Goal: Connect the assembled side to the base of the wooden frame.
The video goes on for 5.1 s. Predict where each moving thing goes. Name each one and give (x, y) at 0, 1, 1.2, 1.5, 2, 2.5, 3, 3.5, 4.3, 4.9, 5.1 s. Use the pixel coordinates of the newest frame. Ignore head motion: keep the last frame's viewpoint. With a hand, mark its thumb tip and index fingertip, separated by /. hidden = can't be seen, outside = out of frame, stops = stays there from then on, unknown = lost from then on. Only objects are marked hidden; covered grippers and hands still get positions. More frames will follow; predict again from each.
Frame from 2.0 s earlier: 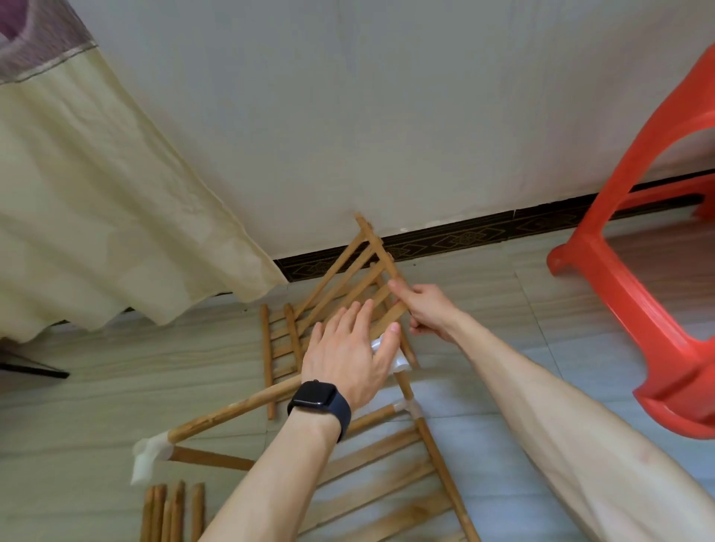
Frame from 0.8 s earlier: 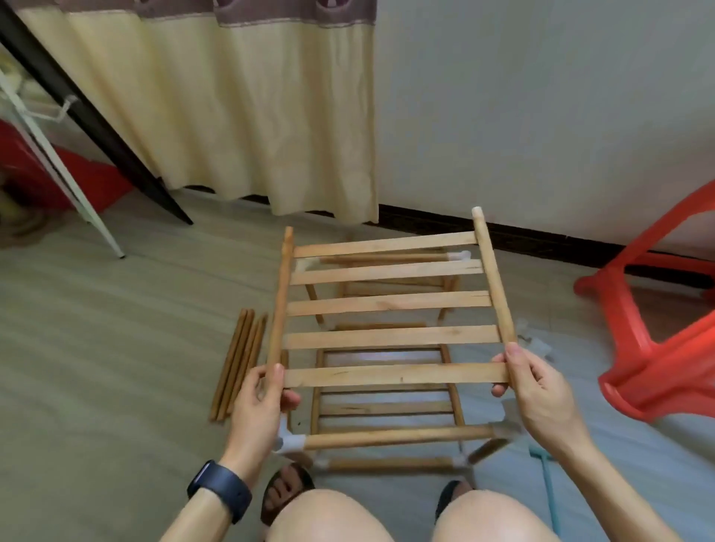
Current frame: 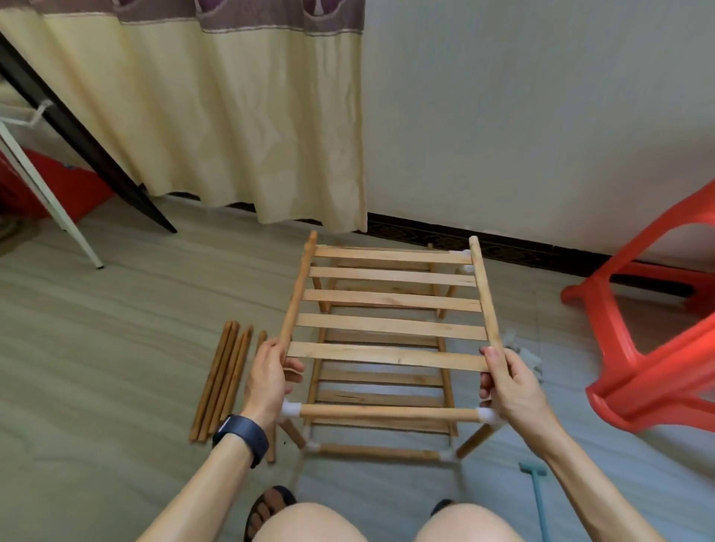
slatted wooden shelf panel: (391, 311) (383, 317) (387, 316) (386, 319) (387, 324) (385, 330) (389, 323) (387, 322) (388, 326) (393, 351) (395, 346)
wooden rack frame with white connectors: (382, 369) (382, 369) (382, 369) (382, 369) (382, 369) (382, 369) (382, 369) (382, 369) (383, 371) (386, 384) (390, 381)
left hand: (279, 341)/(293, 340) (281, 356)/(294, 354) (283, 353)/(296, 347) (278, 353)/(294, 354) (278, 359)/(292, 355) (280, 353)/(294, 367) (353, 412)/(333, 346) (325, 410)/(331, 354) (321, 406)/(329, 358) (301, 311)/(295, 284) (292, 324)/(280, 304)
right hand: (487, 348)/(476, 361) (493, 365)/(478, 371) (499, 369)/(483, 371) (500, 366)/(486, 351) (491, 357)/(475, 363) (500, 365)/(479, 377) (427, 409)/(452, 355) (463, 424)/(455, 373) (461, 421)/(453, 380) (516, 378)/(500, 319) (467, 373)/(497, 344)

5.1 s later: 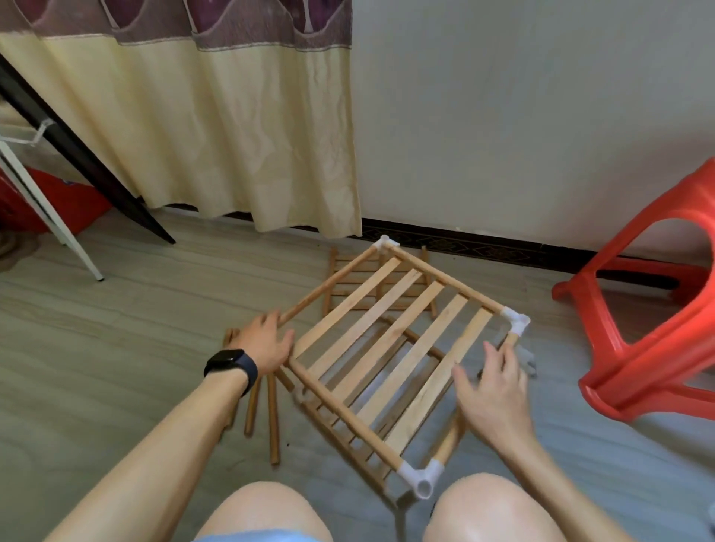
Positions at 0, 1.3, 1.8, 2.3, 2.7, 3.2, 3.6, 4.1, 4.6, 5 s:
slatted wooden shelf panel: (391, 344) (393, 337) (381, 323) (380, 324) (385, 321) (388, 322) stops
wooden rack frame with white connectors: (389, 380) (385, 374) (379, 371) (381, 372) (387, 368) (396, 367) (394, 370) stops
left hand: (292, 326)/(280, 308) (295, 327)/(290, 335) (290, 366)/(292, 376) (302, 373)/(277, 353) (443, 358)/(445, 326) (496, 363)/(474, 375) (504, 365)/(483, 378) (492, 410)/(473, 379) (481, 425)/(461, 416) (481, 423)/(470, 401)
right hand: (460, 366)/(487, 338) (468, 357)/(464, 323) (479, 381)/(481, 378) (477, 387)/(479, 379) (498, 392)/(482, 402) (491, 401)/(495, 432) (505, 393)/(479, 405) (509, 372)/(485, 397) (507, 373)/(486, 403) (503, 374)/(483, 402)

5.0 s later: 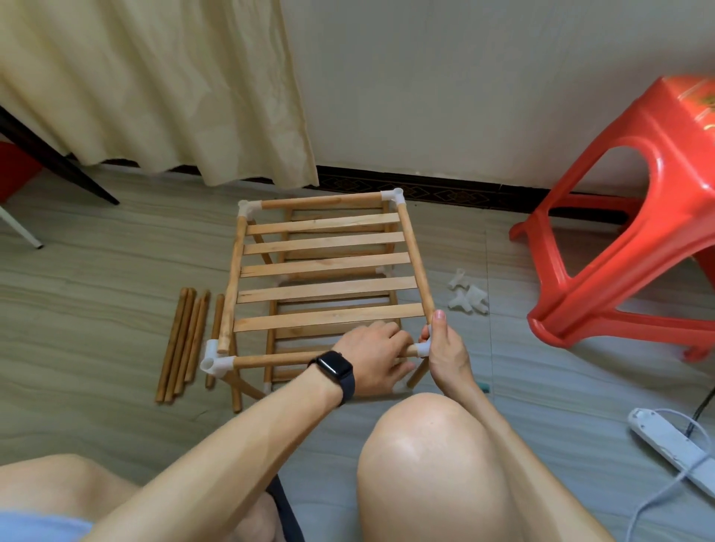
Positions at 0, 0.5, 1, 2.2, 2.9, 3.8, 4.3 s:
left hand: (417, 356)/(409, 338) (235, 302)/(224, 292) (220, 319)/(226, 334) (217, 324)/(233, 342) (274, 364)/(254, 296) (254, 348)/(262, 309) (249, 350)/(259, 316)
right hand: (440, 309)/(421, 337) (414, 306)/(417, 318) (411, 309)/(405, 323) (412, 299)/(409, 329) (380, 326)/(411, 292) (405, 342)/(393, 314) (408, 348)/(398, 325)

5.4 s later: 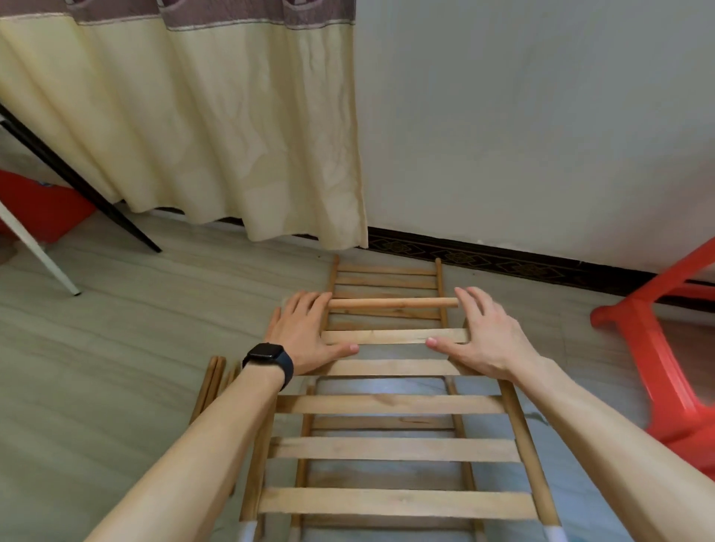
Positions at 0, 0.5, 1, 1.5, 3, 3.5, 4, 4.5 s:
wooden rack frame with white connectors: (389, 449) (393, 462) stops
wooden stick: (264, 453) (264, 453) (264, 453) (264, 453) (348, 286) (317, 239) (269, 255) (258, 255)
left hand: (356, 343)/(329, 291) (360, 344)/(333, 299) (344, 357)/(324, 308) (332, 380)/(322, 337) (297, 346)/(300, 321) (322, 378)/(300, 336) stops
right hand: (428, 336)/(458, 285) (431, 340)/(456, 297) (410, 349)/(433, 299) (361, 380)/(375, 333) (345, 229)/(335, 247) (302, 174)/(312, 200) (220, 206)/(240, 227) (224, 216)/(236, 232)

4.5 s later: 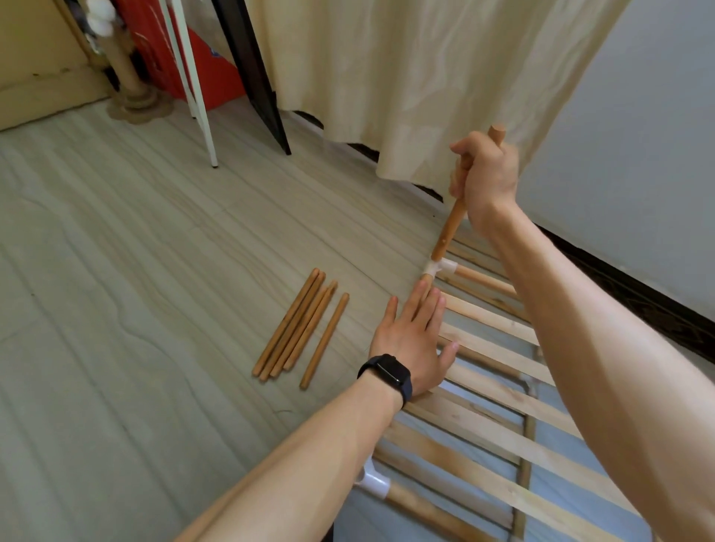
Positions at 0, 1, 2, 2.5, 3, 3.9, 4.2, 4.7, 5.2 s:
wooden stick: (325, 341) (325, 341) (334, 339) (388, 276) outside outside outside outside outside
left hand: (453, 338)/(439, 291) (444, 332)/(444, 287) (327, 381)/(322, 371) (358, 342)/(367, 309) (605, 342)/(647, 331) (596, 416)/(584, 357) (596, 416)/(585, 356) (597, 416)/(584, 355) (593, 414)/(579, 355)
right hand: (457, 148)/(472, 168) (464, 305)/(478, 272) (462, 306)/(477, 274) (451, 313)/(475, 275) outside outside outside outside outside

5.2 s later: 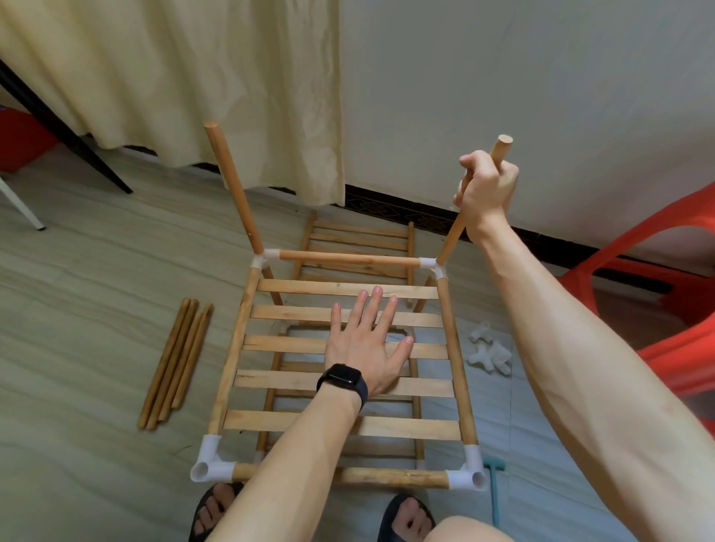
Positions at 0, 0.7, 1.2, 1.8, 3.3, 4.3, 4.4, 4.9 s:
wooden stick: (193, 356) (193, 356) (193, 356) (193, 356) (239, 274) (597, 499) (593, 510) (568, 523)
left hand: (408, 333)/(391, 290) (357, 352)/(345, 309) (293, 298)/(294, 273) (195, 393)/(190, 372) (170, 353)/(200, 312) (447, 407)/(443, 354) stops
right hand: (463, 162)/(469, 186) (445, 213)/(454, 212) (325, 312)/(337, 279) (300, 316)/(314, 279) (306, 230)/(316, 233) (648, 413)/(708, 496) (626, 432)/(688, 514) (566, 456)/(628, 541)

